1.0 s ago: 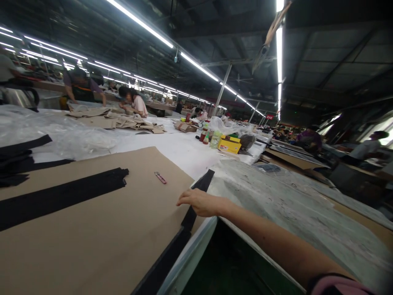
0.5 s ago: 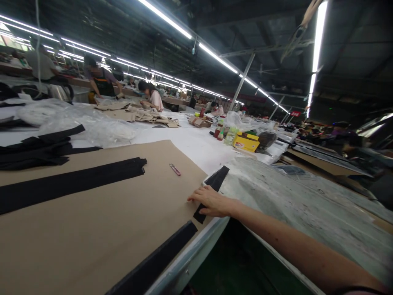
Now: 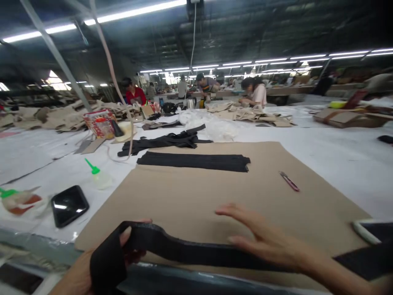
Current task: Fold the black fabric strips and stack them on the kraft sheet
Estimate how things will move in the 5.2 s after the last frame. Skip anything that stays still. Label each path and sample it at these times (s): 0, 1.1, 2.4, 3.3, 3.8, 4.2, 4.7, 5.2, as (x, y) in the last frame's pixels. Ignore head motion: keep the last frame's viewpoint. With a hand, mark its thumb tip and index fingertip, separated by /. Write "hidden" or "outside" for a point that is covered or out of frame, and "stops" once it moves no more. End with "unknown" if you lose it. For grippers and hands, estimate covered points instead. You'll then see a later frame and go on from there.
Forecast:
long black fabric strip: (206, 254) (225, 209) (216, 213) (211, 213) (207, 212) (209, 212) (219, 212) (223, 212)
left hand: (136, 225)/(143, 224) (144, 212)/(140, 210) (141, 233)/(144, 219) (138, 234)/(140, 218) (136, 233)/(139, 217) (134, 233)/(139, 217) (136, 231)/(141, 215) (143, 230)/(150, 212)
right hand: (237, 241)/(222, 213) (265, 210)/(262, 205) (150, 213)/(145, 214) (151, 216)/(144, 218) (148, 218)/(140, 215) (150, 222)/(138, 214) (159, 216)/(159, 219) (166, 217)/(166, 218)

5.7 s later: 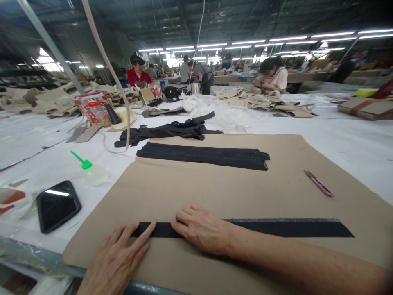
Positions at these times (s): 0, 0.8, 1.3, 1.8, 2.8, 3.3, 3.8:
long black fabric strip: (243, 226) (243, 229) (248, 229) (239, 229) (240, 233) (252, 236) (264, 238)
left hand: (143, 245)/(155, 223) (145, 244)/(153, 222) (140, 254)/(151, 229) (189, 244)/(202, 225) (185, 239)/(210, 226) unknown
right hand: (181, 231)/(180, 231) (212, 233)/(204, 231) (212, 233)/(204, 230) (218, 235)/(218, 236) (250, 237)/(250, 237) (280, 238)/(278, 239) (288, 241)/(281, 239)

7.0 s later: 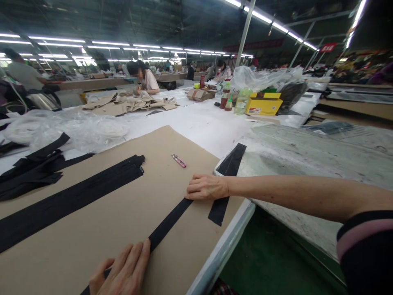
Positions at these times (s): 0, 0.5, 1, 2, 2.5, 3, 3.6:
long black fabric strip: (144, 247) (137, 255) (130, 263) outside outside outside outside
right hand: (192, 199)/(188, 198) (199, 183)/(193, 183) (172, 239)/(152, 237) (167, 249)/(148, 248) outside (158, 292)/outside outside

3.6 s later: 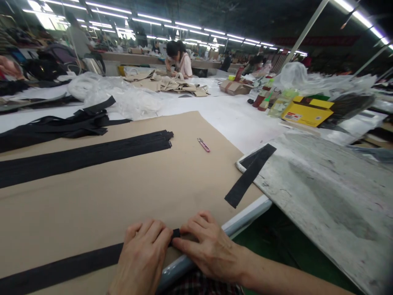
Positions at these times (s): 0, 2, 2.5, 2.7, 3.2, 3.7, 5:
long black fabric strip: (52, 273) (45, 279) (36, 280) (42, 277) (36, 279) (38, 278) (5, 290)
left hand: (164, 240)/(171, 240) (160, 269)/(169, 247) (162, 266)/(168, 246) (161, 268)/(170, 248) (161, 270)/(172, 249) (163, 270)/(174, 249) (166, 272)/(167, 250)
right hand: (186, 249)/(174, 243) (181, 242)/(177, 229) (179, 234)/(173, 229) (178, 240)/(173, 232) (169, 237)/(173, 231) (173, 234)/(178, 236) (151, 238)/(157, 237)

